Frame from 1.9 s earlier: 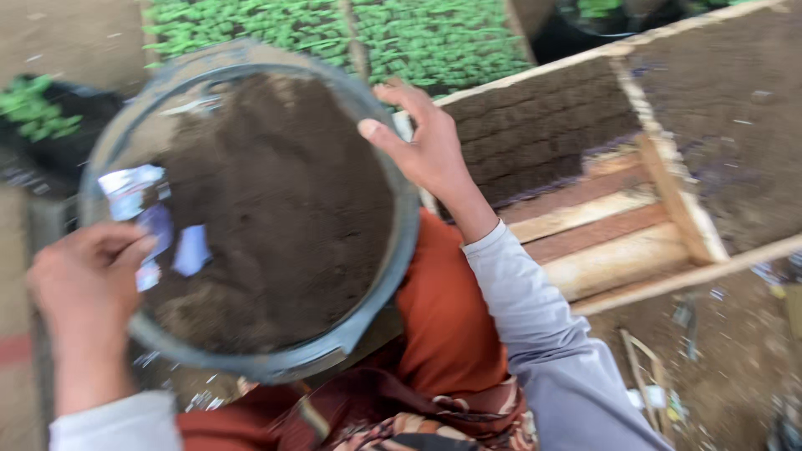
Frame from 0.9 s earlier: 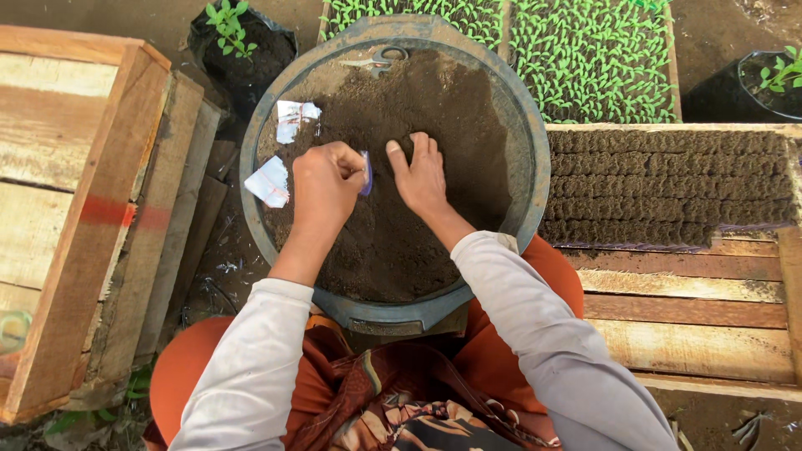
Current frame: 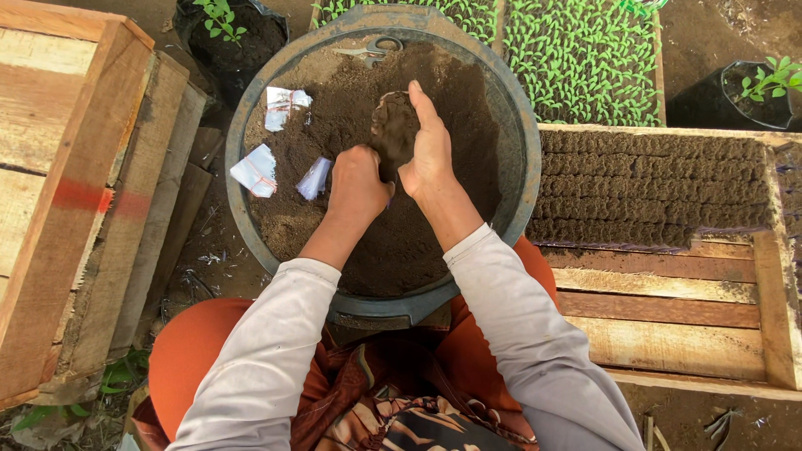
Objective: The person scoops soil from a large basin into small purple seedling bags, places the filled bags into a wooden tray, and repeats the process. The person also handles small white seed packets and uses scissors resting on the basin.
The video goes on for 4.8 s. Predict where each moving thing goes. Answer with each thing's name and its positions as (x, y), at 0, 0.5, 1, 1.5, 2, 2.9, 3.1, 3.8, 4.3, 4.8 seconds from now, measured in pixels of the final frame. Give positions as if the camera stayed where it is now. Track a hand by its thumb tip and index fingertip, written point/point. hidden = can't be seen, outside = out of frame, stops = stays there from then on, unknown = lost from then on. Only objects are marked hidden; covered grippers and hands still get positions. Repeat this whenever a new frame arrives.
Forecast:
small purple seedling bag: (386, 185) (381, 177) (383, 172) (393, 176) (512, 156) (700, 239) (701, 235) hidden hidden hidden
small purple seedling bag: hidden hidden hidden hidden hidden (285, 181) (296, 180) (322, 155) (366, 169) (360, 178)
left hand: (385, 186)/(376, 176) (376, 180)/(373, 181) (365, 174)/(372, 151) (398, 204)/(398, 160) (364, 173)/(358, 136) (278, 185)/(281, 171) (287, 182)/(291, 168) (316, 161)/(319, 154) (366, 163)/(368, 172) (346, 173)/(346, 166)
right hand: (408, 89)/(396, 91) (387, 153)/(375, 155) (403, 177)/(389, 175) (413, 192)/(399, 147) (513, 165)/(515, 153) (699, 263)/(686, 252) (701, 250)/(705, 249) (387, 144)/(382, 134) (374, 172)/(375, 170) (402, 172)/(419, 172)

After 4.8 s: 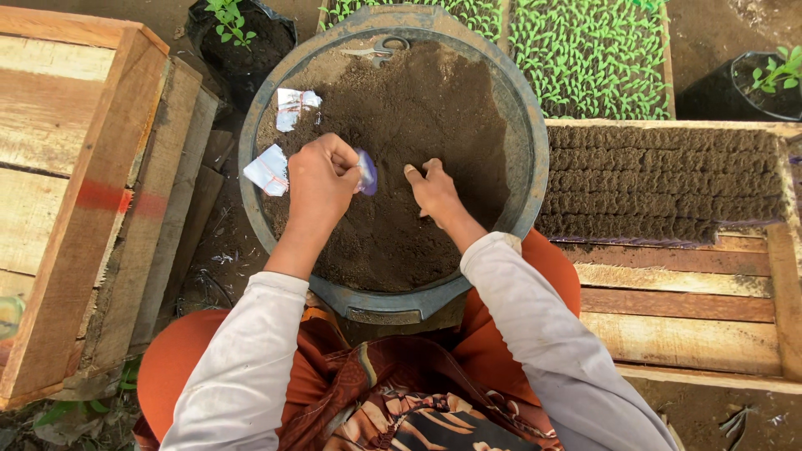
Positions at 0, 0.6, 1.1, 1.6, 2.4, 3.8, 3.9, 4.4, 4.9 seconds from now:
small purple seedling bag: (366, 173) (368, 167) (381, 184) (379, 173) (390, 175) (780, 229) (757, 234) (709, 232) (728, 226)
left hand: (352, 168)/(352, 161) (366, 172)/(361, 154) (382, 184)/(372, 186) (383, 182)/(378, 160) (395, 197)/(396, 167) (274, 177)/(276, 165) (278, 174)/(280, 162) (273, 184)/(276, 169) (271, 180)/(272, 174)
right hand: (407, 167)/(424, 167) (424, 122)/(408, 124) (413, 101)/(398, 95) (404, 170)/(390, 171) (416, 172)/(404, 170) (762, 234)/(780, 246) (737, 239)/(752, 242) (705, 242)/(707, 228) (670, 192)/(694, 170)

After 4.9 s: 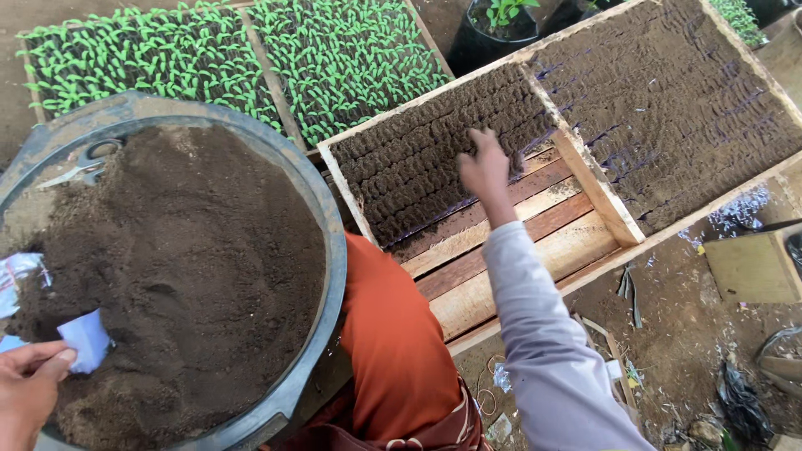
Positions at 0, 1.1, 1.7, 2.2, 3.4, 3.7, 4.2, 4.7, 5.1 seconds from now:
small purple seedling bag: (84, 340) (121, 304) (125, 308) (132, 304) (160, 301) (144, 301) (146, 301) (329, 199) (541, 159)
left hand: (73, 350)/(70, 341) (95, 307)/(103, 310) (121, 314)/(125, 298) (129, 313)/(109, 303) (141, 315)/(132, 290) (126, 335)/(107, 291) (181, 317)/(139, 266) (154, 326)/(140, 287) (142, 317)/(135, 285)
right hand: (462, 157)/(470, 128) (164, 289)/(156, 288) (161, 235)/(183, 223) (125, 204)/(110, 220) (179, 287)/(166, 294) (170, 282)/(161, 288) (160, 313)/(118, 273) (326, 209)/(326, 194) (536, 166)/(541, 160)

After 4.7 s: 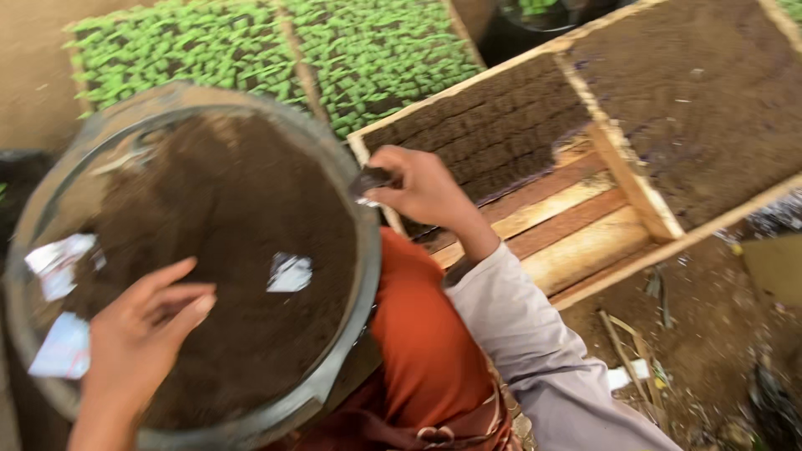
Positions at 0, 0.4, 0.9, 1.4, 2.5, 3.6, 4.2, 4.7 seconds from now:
small purple seedling bag: (371, 184) (577, 149) (559, 153) hidden hidden hidden hidden hidden
small purple seedling bag: (289, 272) (289, 272) (289, 272) (289, 272) (206, 262) (186, 273) (189, 274) (241, 282)
left hand: (208, 301)/(195, 264) (195, 293)/(187, 263) (183, 300)/(177, 269) (169, 307)/(159, 273) (191, 284)/(168, 263) (164, 292)/(132, 306) (165, 296)/(153, 290) (212, 294)/(186, 303)
right hand: (367, 193)/(368, 179) (572, 156)/(578, 149) (566, 168)/(551, 152) (444, 121)/(430, 101) (210, 283)/(212, 293) (245, 237)/(253, 214) (192, 242)/(214, 220) unknown

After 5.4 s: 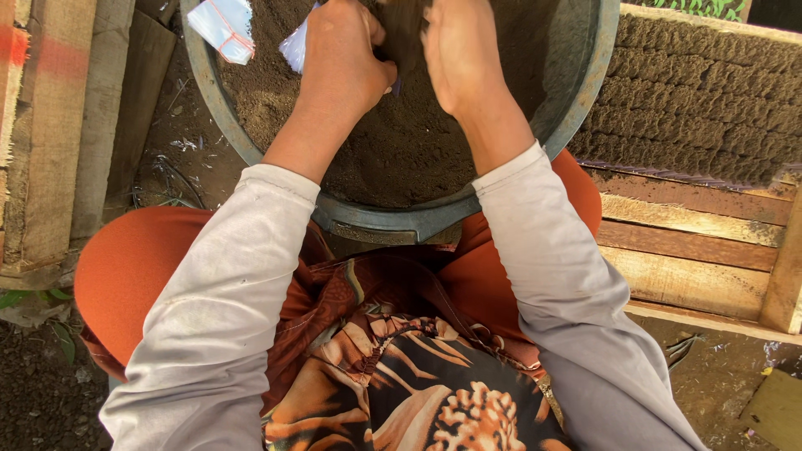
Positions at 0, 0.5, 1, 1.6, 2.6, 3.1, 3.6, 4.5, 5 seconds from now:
small purple seedling bag: (391, 73) (393, 67) (392, 46) (377, 43) (705, 66) (780, 183) (777, 177) hidden hidden
small purple seedling bag: hidden hidden hidden hidden (304, 34) hidden hidden (337, 27) (375, 41)
left hand: (381, 69)/(377, 52) (378, 60)/(388, 38) (414, 86)/(395, 69) (387, 81)/(379, 51) (321, 26)/outside unknown
right hand: outside/(451, 7) (420, 71)/(400, 72) (432, 35)/(408, 25) (410, 42)/(405, 39) (688, 83)/(706, 59) (768, 191)/(778, 188) (763, 190)/(777, 181) (356, 35)/(353, 9) (406, 0)/outside

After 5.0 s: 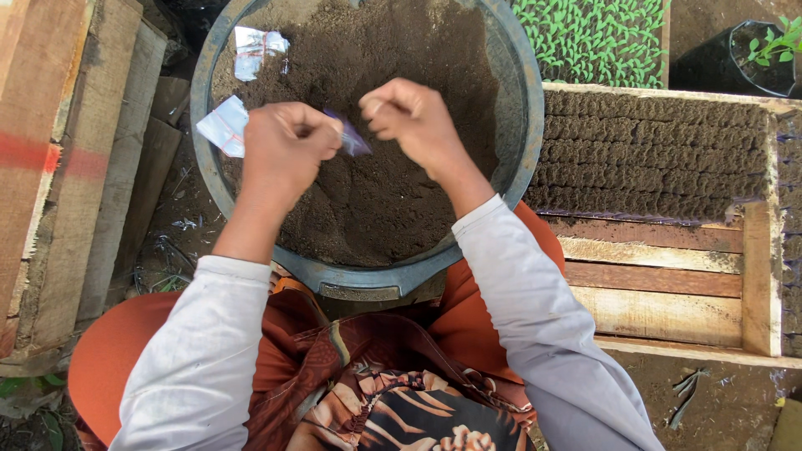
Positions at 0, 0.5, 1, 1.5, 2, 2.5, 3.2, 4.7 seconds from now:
small purple seedling bag: (347, 135) (337, 123) (349, 137) (359, 141) (355, 135) (358, 144) (328, 132) (359, 145)
left hand: (339, 122)/(335, 129) (330, 136)/(343, 128) (345, 142)/(344, 128) (353, 153)/(336, 148) (356, 151)/(349, 140) (361, 171)/(362, 116) (358, 164)/(361, 124) (371, 173)/(373, 144)
right hand: (370, 104)/(368, 100) (404, 101)/(424, 98) (408, 72)/(385, 77) (399, 35)/(370, 45) (371, 125)/(359, 123) (380, 159)/(378, 155) (344, 170)/(346, 131) (391, 159)/(375, 142)

